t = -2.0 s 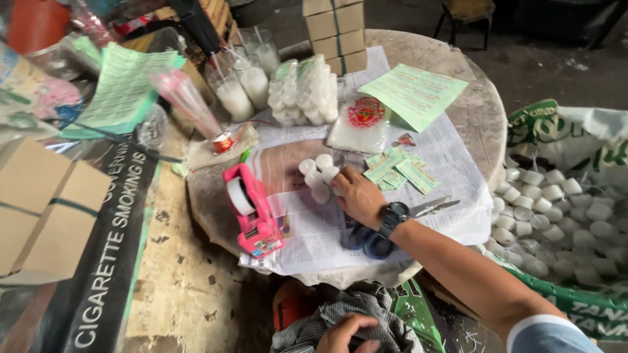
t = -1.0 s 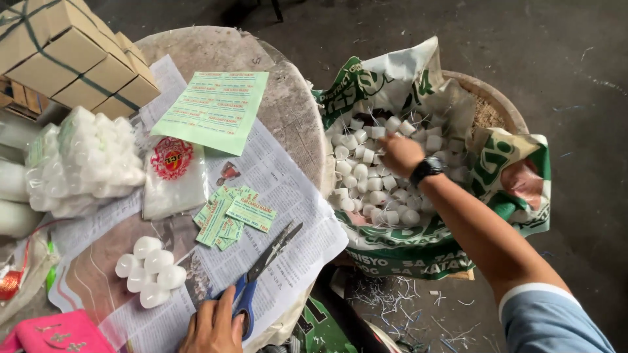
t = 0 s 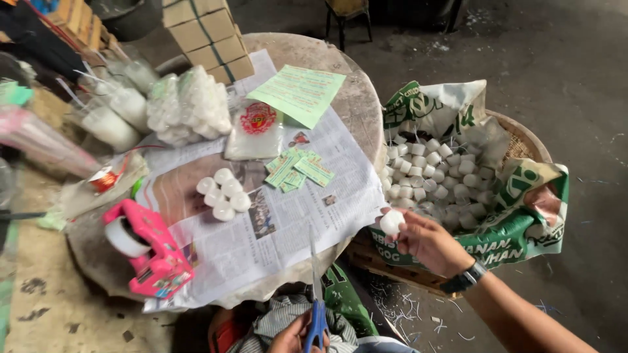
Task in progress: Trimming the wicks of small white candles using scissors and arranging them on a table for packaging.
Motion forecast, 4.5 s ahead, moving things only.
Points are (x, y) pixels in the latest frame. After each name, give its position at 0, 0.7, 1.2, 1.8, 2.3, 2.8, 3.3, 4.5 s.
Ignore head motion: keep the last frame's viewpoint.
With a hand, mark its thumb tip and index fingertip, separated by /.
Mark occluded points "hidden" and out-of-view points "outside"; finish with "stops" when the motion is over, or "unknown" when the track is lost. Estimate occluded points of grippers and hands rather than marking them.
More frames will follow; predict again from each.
blue-handled scissors: (318, 299) (315, 317) (328, 310) (322, 323) (307, 279) (323, 231) (298, 217) (298, 217)
small white candle: (391, 223) (347, 284) (351, 292) (350, 289) (361, 276) (369, 268) (358, 271) hidden
grey striped cloth: (285, 319) (285, 319) (285, 319) (285, 319) (285, 319) (285, 319) (285, 319) outside
left hand: (307, 314)/(324, 311) outside/(299, 322) (327, 345)/(313, 312) outside/(306, 325) (292, 325)/(285, 284) (305, 272)/(298, 237) (302, 276)/(295, 263) (240, 337)/(252, 316)
right hand: (403, 228)/(386, 211) (345, 309)/(337, 281) (349, 311)/(340, 285) (355, 310)/(333, 277) (371, 282)/(347, 268) (381, 268)/(363, 252) (368, 283)/(356, 264) outside

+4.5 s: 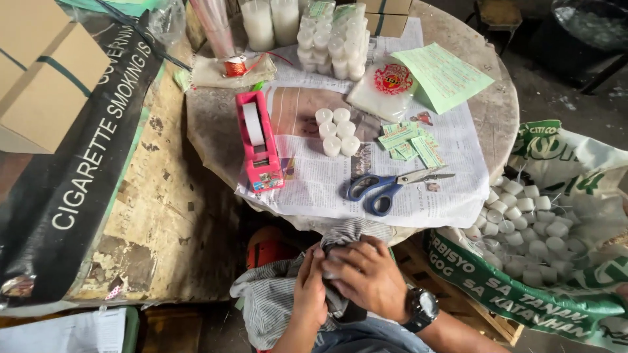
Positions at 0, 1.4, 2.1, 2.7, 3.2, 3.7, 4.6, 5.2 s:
blue-handled scissors: (394, 182) (394, 182) (394, 183) (376, 201) (341, 269) (399, 279) stops
small white candle: hidden hidden (552, 196) (604, 187) (483, 217) (476, 257) (464, 258) (467, 256)
grey striped cloth: (299, 284) (323, 275) stops
left hand: (318, 251)/(329, 241) (393, 199)/(401, 177) (393, 187)/(400, 174) (371, 203)/(379, 193) (353, 271)/(358, 268) (421, 320)/(399, 269) (424, 308)/(399, 276) (421, 309)/(397, 284)
right hand: (331, 278)/(326, 264) (460, 305)/(437, 292) (556, 206)/(553, 190) (602, 190)/(600, 186) (510, 229)/(482, 215) (477, 273)/(480, 247) (467, 274)/(468, 251) (466, 271)/(476, 246)

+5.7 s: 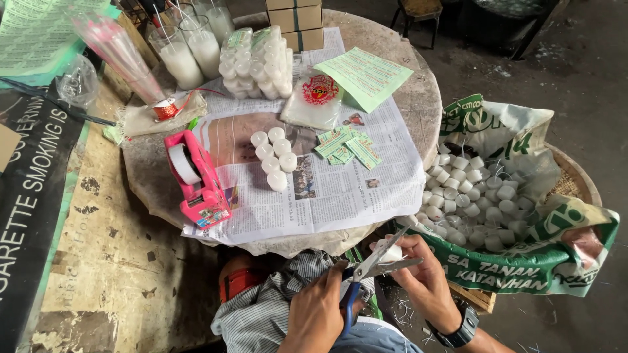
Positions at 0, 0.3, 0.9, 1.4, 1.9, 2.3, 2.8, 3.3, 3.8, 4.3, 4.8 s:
blue-handled scissors: (356, 277) (348, 274) (337, 271) (355, 275) (348, 275) (336, 268) (347, 271) (349, 273) (349, 207) (362, 181) (356, 184)
small white candle: (390, 253) (388, 251) (387, 247) (385, 247) (386, 246) (385, 245) (384, 248) (388, 245) (410, 237) (397, 246) (374, 254)
grey striped cloth: (275, 299) (275, 299) (275, 299) (275, 299) (275, 299) (275, 299) (275, 299) (275, 299) (275, 299) (275, 299) (292, 296)
left hand: (364, 300)/(341, 264) (359, 296)/(338, 272) (356, 293)/(331, 265) (358, 296)/(339, 277) (360, 302)/(332, 261) (352, 293)/(330, 272) (353, 299)/(329, 255) (355, 295)/(333, 276) (333, 239)/(333, 206) (351, 190)/(351, 184) (338, 300)/(317, 282)
right hand: (394, 264)/(393, 247) (395, 257)/(389, 242) (400, 247)/(383, 235) (401, 249)/(391, 241) (397, 254)/(388, 236) (398, 246)/(383, 234) (399, 251)/(378, 234) (401, 246)/(377, 246) (418, 242)/(403, 222) (400, 257)/(392, 232) (379, 269)/(373, 244)

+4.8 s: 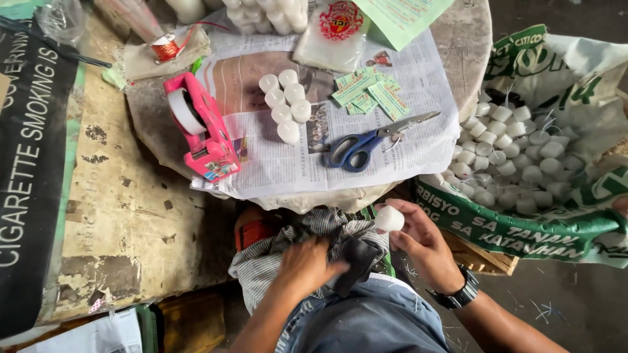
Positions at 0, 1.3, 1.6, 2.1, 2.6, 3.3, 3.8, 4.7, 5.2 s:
small white candle: (389, 219) hidden (306, 226) (329, 254) (341, 266) (313, 127) (307, 127) stops
grey striped cloth: (299, 255) (262, 280) (264, 272) (263, 278) (262, 273) (279, 260) (292, 245) hidden hidden
left hand: (348, 260)/(328, 240) (318, 236)/(312, 236) (286, 232)/(287, 230) (300, 246)/(296, 246) (311, 244)/(303, 249) (310, 234)/(313, 241) (303, 235)/(302, 232) (361, 160)/(363, 137) (344, 168)/(348, 151)
right hand: (394, 234)/(389, 207) (334, 267)/(316, 228) (338, 295)/(318, 278) (321, 275)/(325, 245) (326, 269)/(325, 247) (308, 140)/(303, 123) (335, 143)/(338, 124) (498, 131)/(492, 129) (471, 110)/(466, 103)

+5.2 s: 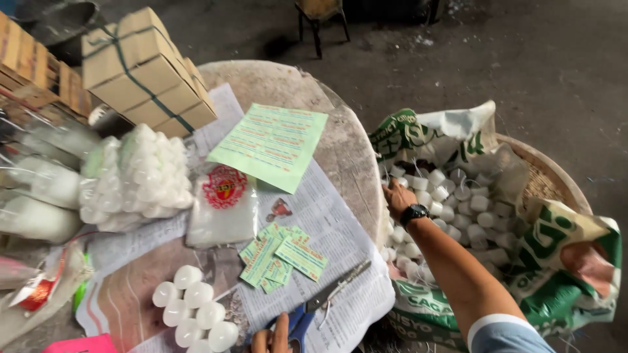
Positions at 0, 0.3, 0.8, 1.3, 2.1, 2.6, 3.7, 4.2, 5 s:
blue-handled scissors: (309, 309) (310, 305) outside outside outside outside outside outside outside
small white candle: hidden hidden (438, 268) outside outside outside outside outside outside
left hand: (288, 340)/(285, 317) (279, 334)/(290, 316) outside outside outside outside outside outside outside
right hand: (390, 198)/(383, 192) (376, 205)/(382, 200) (449, 266)/(432, 252) outside outside outside outside outside outside

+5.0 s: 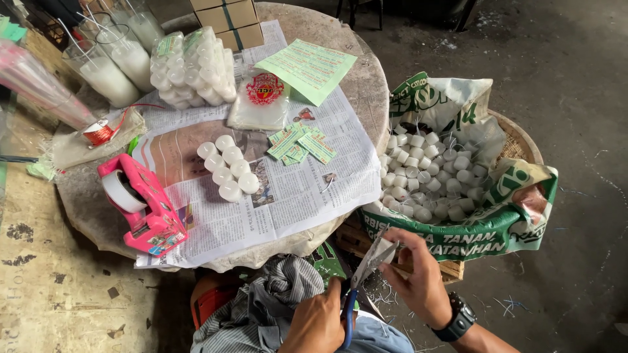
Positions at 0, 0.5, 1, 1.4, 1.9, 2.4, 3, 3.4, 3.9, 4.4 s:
blue-handled scissors: (353, 284) (334, 278) (341, 283) (359, 281) (321, 186) stops
small white candle: (385, 252) (389, 245) (393, 241) (395, 242) (407, 231) (389, 238) (335, 284) (325, 310) outside outside
left hand: (347, 313)/(341, 294) (349, 305)/(328, 284) (349, 313)/(334, 282) (360, 305)/(347, 286) (312, 205)/(310, 188) (324, 209)/(326, 197) (257, 278)/(279, 269) (243, 306)/(254, 296) (258, 293)/(262, 286) (239, 290)/(245, 282)
right hand: (385, 262)/(394, 234) (396, 255)/(388, 230) (399, 251)/(397, 227) (393, 254)/(406, 230) (410, 240)/(409, 220) (394, 246)/(391, 227) (339, 296)/(330, 275) (328, 328)/(317, 293) outside/(273, 342) outside/(283, 335)

